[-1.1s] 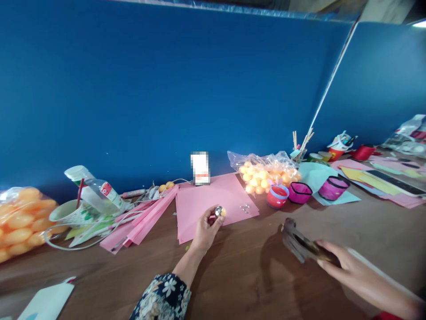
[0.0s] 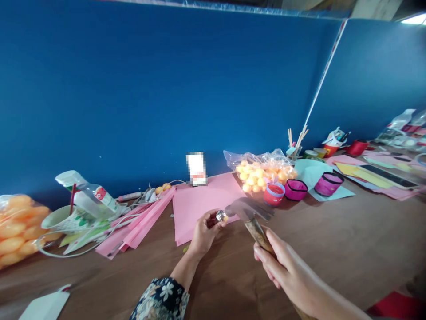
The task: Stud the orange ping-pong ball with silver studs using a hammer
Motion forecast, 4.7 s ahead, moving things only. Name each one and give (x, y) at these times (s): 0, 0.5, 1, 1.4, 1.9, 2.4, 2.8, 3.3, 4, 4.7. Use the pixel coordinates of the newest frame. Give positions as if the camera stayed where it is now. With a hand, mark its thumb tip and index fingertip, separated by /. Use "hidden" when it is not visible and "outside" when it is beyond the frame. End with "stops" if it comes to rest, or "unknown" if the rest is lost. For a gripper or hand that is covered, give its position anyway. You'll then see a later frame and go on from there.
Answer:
orange ping-pong ball with silver studs: (222, 217) (223, 219) (223, 217) (220, 215) (220, 218) (219, 220) (218, 213) (218, 216) (213, 212) (211, 209)
claw hammer with wooden handle: (265, 245) (261, 247) (266, 242) (266, 241) (262, 245) (258, 247) (264, 245) (261, 245) (256, 242) (253, 242)
left hand: (226, 223)/(222, 210) (227, 226)/(224, 210) (225, 222)/(222, 208) (220, 219)/(218, 206) (221, 220)/(219, 213) (222, 221)/(218, 215) (216, 216)/(216, 205) (218, 217)/(216, 209) (210, 212)/(212, 210) (208, 212)/(210, 208)
right hand: (258, 250)/(253, 238) (255, 250)/(252, 245) (256, 242)/(255, 244) (256, 240)/(253, 243) (253, 250)/(249, 234) (250, 250)/(246, 237) (254, 243)/(252, 243) (252, 247)/(249, 234) (246, 240)/(243, 235) (243, 243)/(239, 238)

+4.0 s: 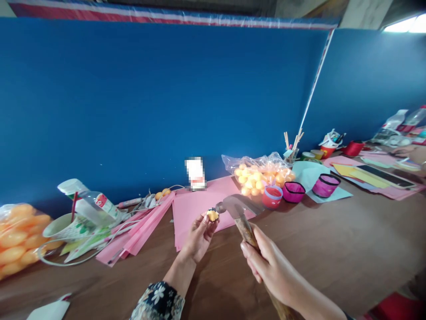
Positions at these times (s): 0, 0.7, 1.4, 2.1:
left hand: (209, 216)/(212, 214) (208, 216)/(209, 212) (207, 214)/(207, 205) (208, 215)/(210, 207)

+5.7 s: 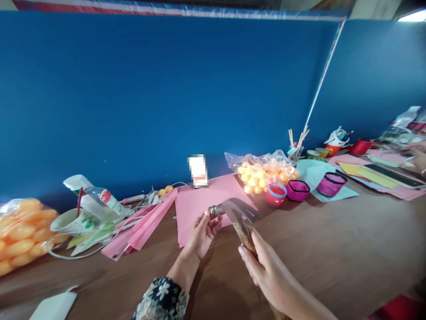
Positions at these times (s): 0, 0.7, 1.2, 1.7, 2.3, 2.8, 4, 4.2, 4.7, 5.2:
claw hammer with wooden handle: hidden (254, 248) (249, 250) (264, 248) (308, 238) (339, 243) (333, 234) (340, 242) stops
left hand: (209, 212)/(212, 211) (222, 220)/(215, 207) (224, 222)/(217, 210) (219, 218)/(214, 206) (220, 218)/(215, 206) (220, 219)/(216, 207) (220, 218)/(217, 209) (221, 218)/(218, 209) (219, 218)/(216, 210) (217, 216)/(215, 210)

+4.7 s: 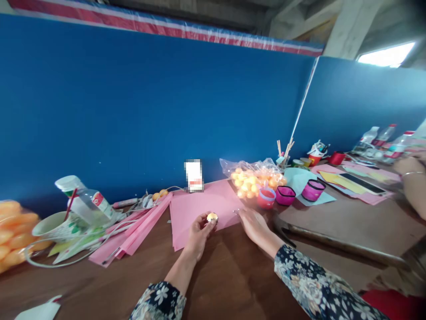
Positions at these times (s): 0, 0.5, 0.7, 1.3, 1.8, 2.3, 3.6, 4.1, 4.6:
right hand: (243, 216)/(237, 215) (228, 217)/(225, 219) (225, 218)/(221, 219) (225, 215)/(221, 214) (224, 214)/(222, 214) (222, 216)/(220, 217) stops

